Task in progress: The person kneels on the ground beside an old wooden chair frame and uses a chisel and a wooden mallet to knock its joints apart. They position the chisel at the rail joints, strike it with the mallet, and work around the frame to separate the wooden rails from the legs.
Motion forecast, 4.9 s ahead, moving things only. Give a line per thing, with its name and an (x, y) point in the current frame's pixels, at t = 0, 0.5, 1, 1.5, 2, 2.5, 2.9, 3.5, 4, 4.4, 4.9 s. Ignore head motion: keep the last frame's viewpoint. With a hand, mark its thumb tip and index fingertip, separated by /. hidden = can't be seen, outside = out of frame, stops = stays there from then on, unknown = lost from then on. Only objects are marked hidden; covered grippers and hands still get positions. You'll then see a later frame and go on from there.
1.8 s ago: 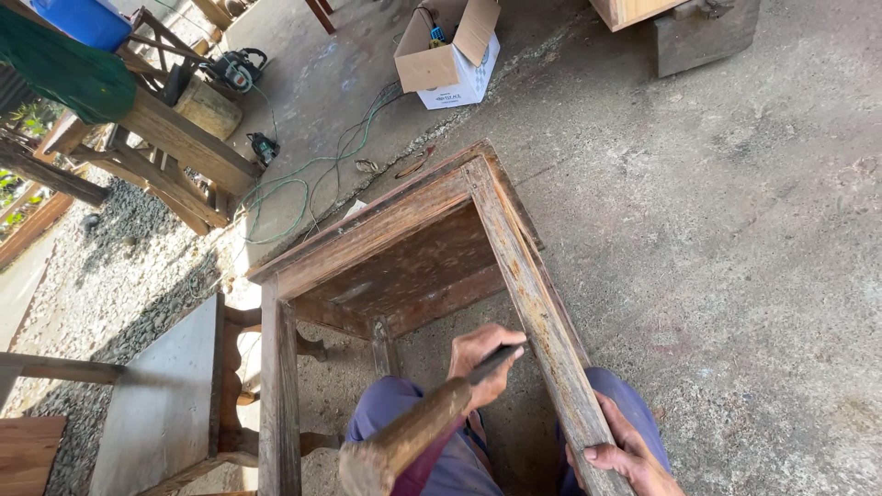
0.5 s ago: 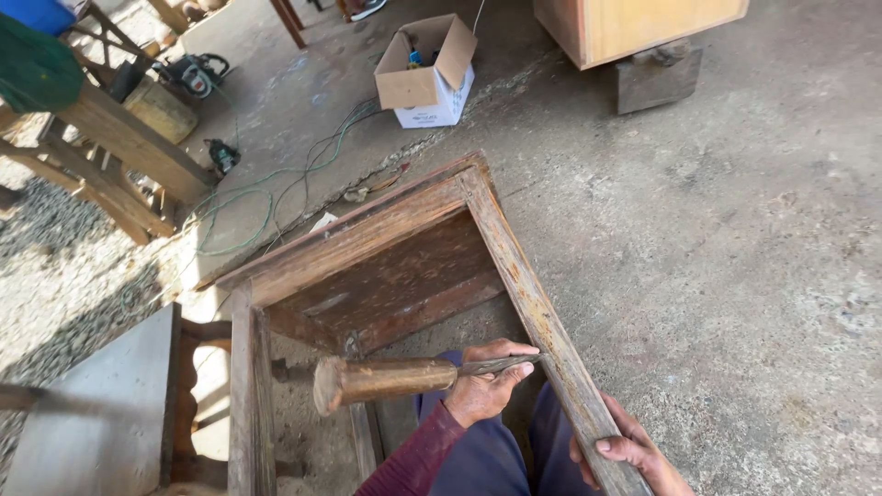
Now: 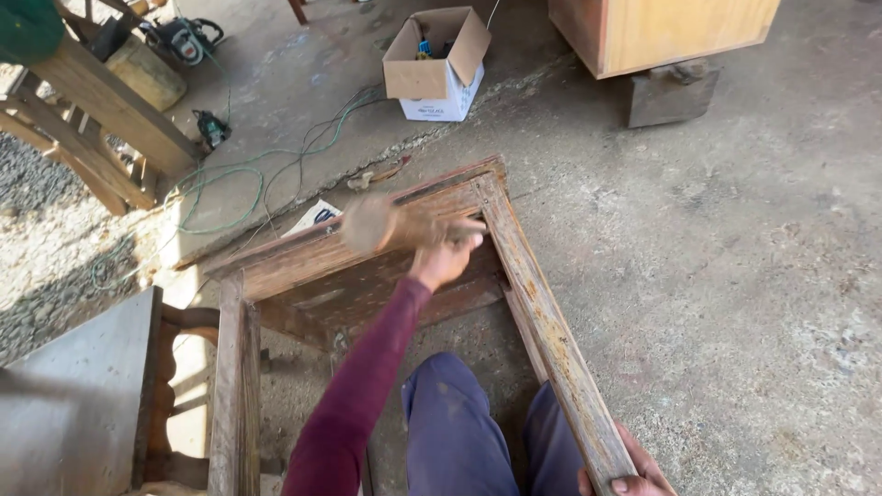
large chisel with wooden handle: (416, 230) (470, 174) (458, 164) (474, 214) (451, 241) (461, 159) (459, 174) (481, 233) (509, 375) (452, 305) (318, 234)
left hand: (479, 237)/(482, 231) (482, 198)/(475, 186) (488, 207)/(486, 195) (505, 240)/(506, 228) (501, 241)/(506, 231) (483, 191)/(475, 181) (491, 210)/(487, 200) (496, 247)/(502, 237) (540, 329)/(549, 316) (525, 301)/(528, 294) (399, 211)/(403, 208)
right hand: (619, 482)/(596, 421) (611, 483)/(601, 424) (621, 481)/(604, 417) (626, 483)/(599, 409) (620, 489)/(598, 420) (625, 482)/(611, 421) (624, 483)/(605, 411) (624, 474)/(594, 401) (624, 474)/(592, 399) (611, 471)/(586, 403) (612, 460)/(606, 418)

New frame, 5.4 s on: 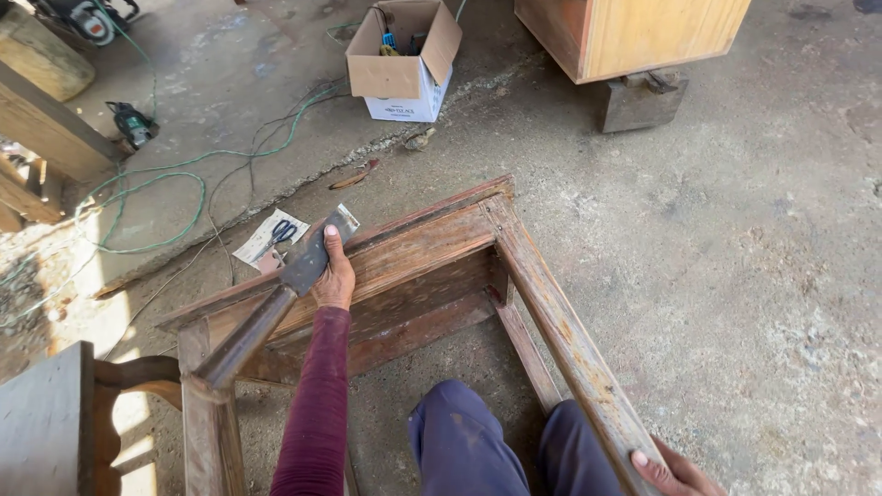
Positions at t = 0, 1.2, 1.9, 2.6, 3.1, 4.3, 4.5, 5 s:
large chisel with wooden handle: (283, 296) (297, 301) (328, 311) (478, 236) (537, 163) (511, 153) (511, 153) (530, 187)
old wooden chair frame: (379, 344) (390, 331) (399, 345) (409, 342) stops
left hand: (331, 228)/(328, 224) (344, 233)/(338, 231) (372, 242)/(366, 239) (518, 234)/(508, 237) (515, 193)/(511, 154) (504, 191)/(494, 148) (508, 199)/(504, 156) (528, 221)/(527, 180)
right hand: (640, 452)/(643, 432) (626, 409)/(614, 397) (630, 424)/(604, 395) (608, 329)/(619, 250) (529, 181)/(531, 168) (508, 168)/(508, 153) (506, 165)/(504, 149) (512, 207)/(521, 198)

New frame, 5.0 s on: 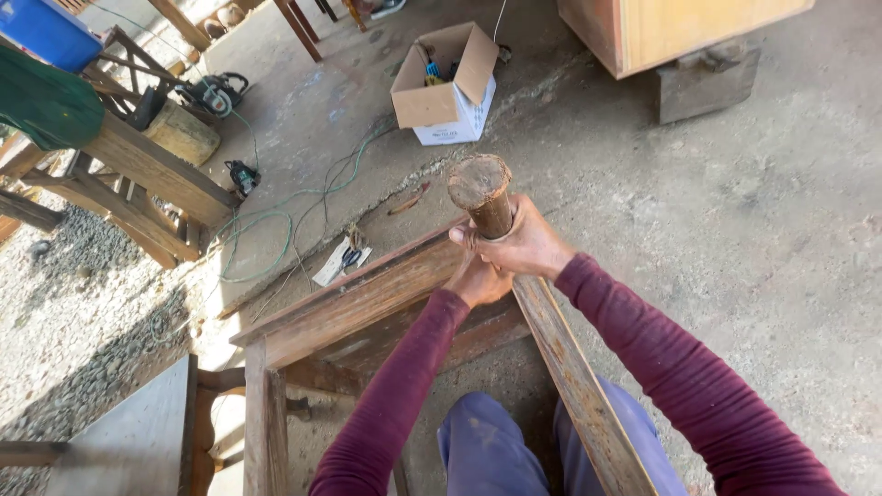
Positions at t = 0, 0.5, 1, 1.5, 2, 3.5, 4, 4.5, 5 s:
large chisel with wooden handle: (492, 218) (492, 197) (496, 189) (504, 187) (514, 218) (487, 220) (469, 195) (479, 192) (479, 216)
left hand: (506, 249)/(501, 209) (494, 229)/(484, 195) (497, 226)/(492, 222) (503, 233)/(498, 228) (511, 258)/(507, 220) (494, 254)/(492, 221) (481, 227)/(475, 194) (492, 230)/(484, 196) (502, 255)/(496, 220)
right hand: (455, 240)/(471, 230) (459, 213)/(470, 195) (463, 205)/(478, 196) (468, 200)/(485, 199) (475, 230)/(491, 227) (445, 237)/(459, 218) (435, 209)/(450, 195) (445, 213)/(461, 212) (449, 241)/(461, 241)

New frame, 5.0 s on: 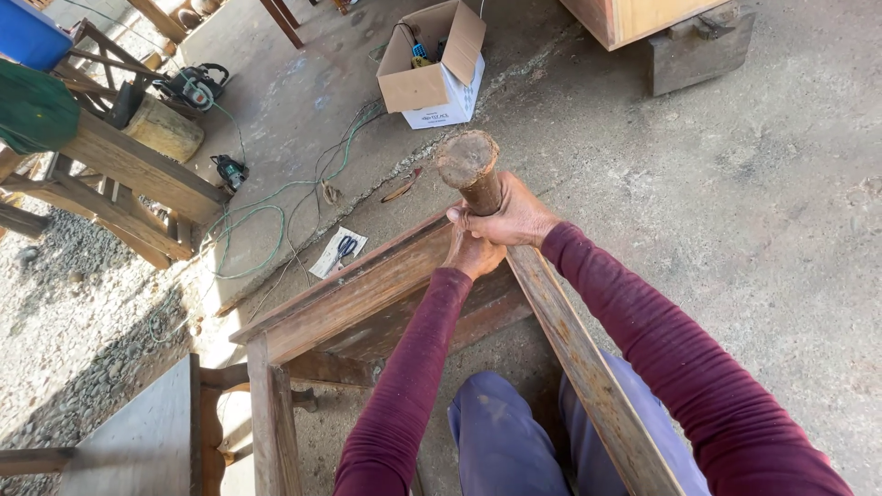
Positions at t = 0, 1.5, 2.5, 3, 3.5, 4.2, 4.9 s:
large chisel with wooden handle: (481, 193) (522, 217) (541, 225) (523, 235) (490, 216) (588, 353) (553, 224)
left hand: (505, 232)/(498, 197) (529, 259)/(522, 217) (539, 262)/(530, 216) (528, 268)/(522, 233) (505, 243)/(499, 211) (599, 362)/(585, 317) (530, 259)/(524, 248)
right hand: (453, 220)/(465, 219) (487, 246)/(503, 238) (503, 254)/(520, 241) (488, 269)/(493, 246) (461, 240)/(466, 219) (536, 372)/(551, 358) (506, 245)/(521, 248)

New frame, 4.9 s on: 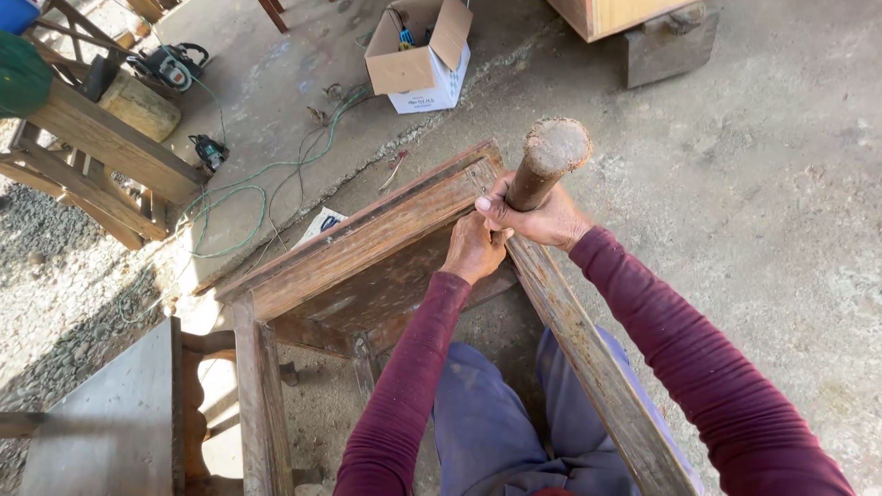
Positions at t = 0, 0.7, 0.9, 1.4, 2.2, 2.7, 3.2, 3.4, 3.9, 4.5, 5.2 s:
large chisel with wooden handle: (529, 190) (508, 187) (511, 188) (538, 199) (577, 217) (516, 198) (515, 201) (525, 223) (581, 321) (525, 227) (558, 251)
left hand: (508, 228)/(503, 218) (524, 219)/(522, 193) (536, 209)/(519, 180) (561, 215)/(547, 182) (571, 247)/(578, 199) (516, 246)/(513, 214) (508, 233)/(509, 209) (531, 246)/(513, 196) (576, 312)/(577, 273) (538, 250)/(525, 211) (547, 273)/(548, 230)
right hand: (483, 205)/(497, 210) (477, 205)/(485, 191) (476, 209)/(484, 189) (498, 215)/(513, 188) (521, 241)/(539, 236) (476, 222)/(495, 216) (480, 219)/(498, 210) (482, 234)/(498, 226) (546, 311)/(550, 298) (483, 241)/(497, 231) (510, 273)/(522, 254)

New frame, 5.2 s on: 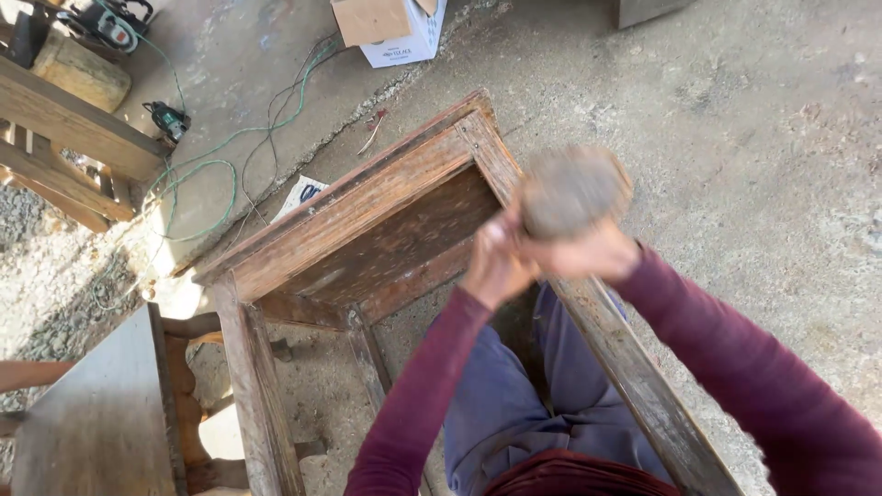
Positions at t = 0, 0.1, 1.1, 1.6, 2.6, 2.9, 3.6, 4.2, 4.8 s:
large chisel with wooden handle: (554, 220) (515, 158) (514, 184) (514, 223) (501, 132) (458, 128) (518, 206) (663, 322) (461, 134)
left hand: (543, 245)/(541, 199) (514, 216)/(513, 190) (525, 214)/(515, 185) (538, 237)/(528, 195) (499, 178)/(493, 145) (476, 172)/(467, 139) (535, 224)/(536, 189) (613, 309)/(614, 298) (467, 162)/(462, 136)
right hand: (506, 249)/(517, 227) (470, 189)/(491, 178) (478, 208)/(483, 175) (481, 246)/(482, 209) (459, 157)/(477, 134) (428, 146)/(435, 134) (485, 220)/(492, 205) (586, 315)/(615, 317) (425, 146)/(434, 124)

